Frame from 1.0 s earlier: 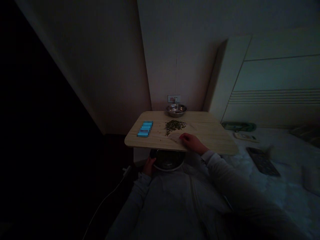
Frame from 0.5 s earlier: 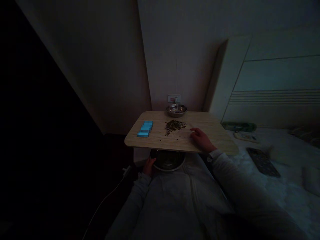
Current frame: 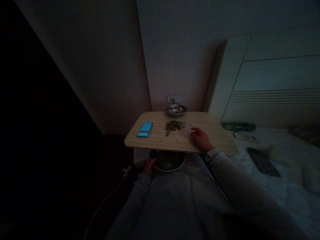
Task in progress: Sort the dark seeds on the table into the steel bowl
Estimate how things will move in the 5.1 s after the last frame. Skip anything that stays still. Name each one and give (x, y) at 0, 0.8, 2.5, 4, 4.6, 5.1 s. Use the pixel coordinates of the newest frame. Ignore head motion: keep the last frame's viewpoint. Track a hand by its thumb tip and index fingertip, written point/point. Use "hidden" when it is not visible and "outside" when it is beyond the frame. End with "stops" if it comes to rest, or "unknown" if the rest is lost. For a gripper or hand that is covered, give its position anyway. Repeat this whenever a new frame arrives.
clear plastic scraper: (186, 132) (183, 137) (180, 136) (179, 145) (165, 136) (170, 136)
right hand: (191, 133)/(189, 130) (191, 138)/(187, 135) (186, 137)/(183, 134) (187, 144)/(183, 142) (171, 136)/(168, 132) (175, 137)/(171, 134)

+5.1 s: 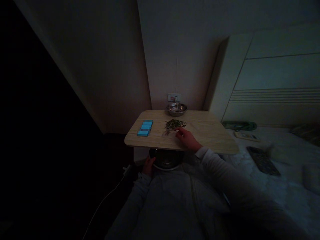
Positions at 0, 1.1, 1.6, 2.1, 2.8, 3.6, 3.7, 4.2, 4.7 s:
clear plastic scraper: (170, 135) (168, 136) (169, 134) (178, 138) (191, 135) (184, 126) (183, 127) (182, 132) (192, 136)
right hand: (175, 136)/(171, 133) (175, 135)/(171, 134) (175, 137)/(172, 133) (184, 140)/(182, 137) (198, 136)/(196, 132) (188, 127)/(186, 124) (187, 129)/(185, 126) (186, 133)/(184, 131) (198, 137)/(197, 137)

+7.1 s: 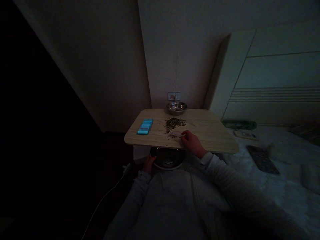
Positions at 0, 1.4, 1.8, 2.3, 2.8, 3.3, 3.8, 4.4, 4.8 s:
clear plastic scraper: (175, 136) (169, 139) (180, 134) (176, 135) (173, 138) (173, 138) (173, 137) (171, 141) (174, 140)
right hand: (182, 137)/(180, 136) (175, 139)/(173, 138) (185, 133)/(184, 133) (182, 136)/(180, 135) (179, 137)/(177, 137) (178, 137)/(176, 137) (178, 137)/(176, 136) (176, 139)/(174, 139) (181, 140)/(179, 139)

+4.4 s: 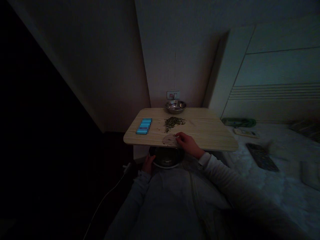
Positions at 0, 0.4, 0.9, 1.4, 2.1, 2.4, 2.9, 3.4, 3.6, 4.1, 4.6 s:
clear plastic scraper: (170, 140) (173, 139) (177, 143) (178, 133) (176, 137) stops
right hand: (176, 138)/(174, 138) (180, 139)/(178, 139) (183, 143)/(181, 143) (184, 133)/(182, 132) (183, 136)/(181, 135) stops

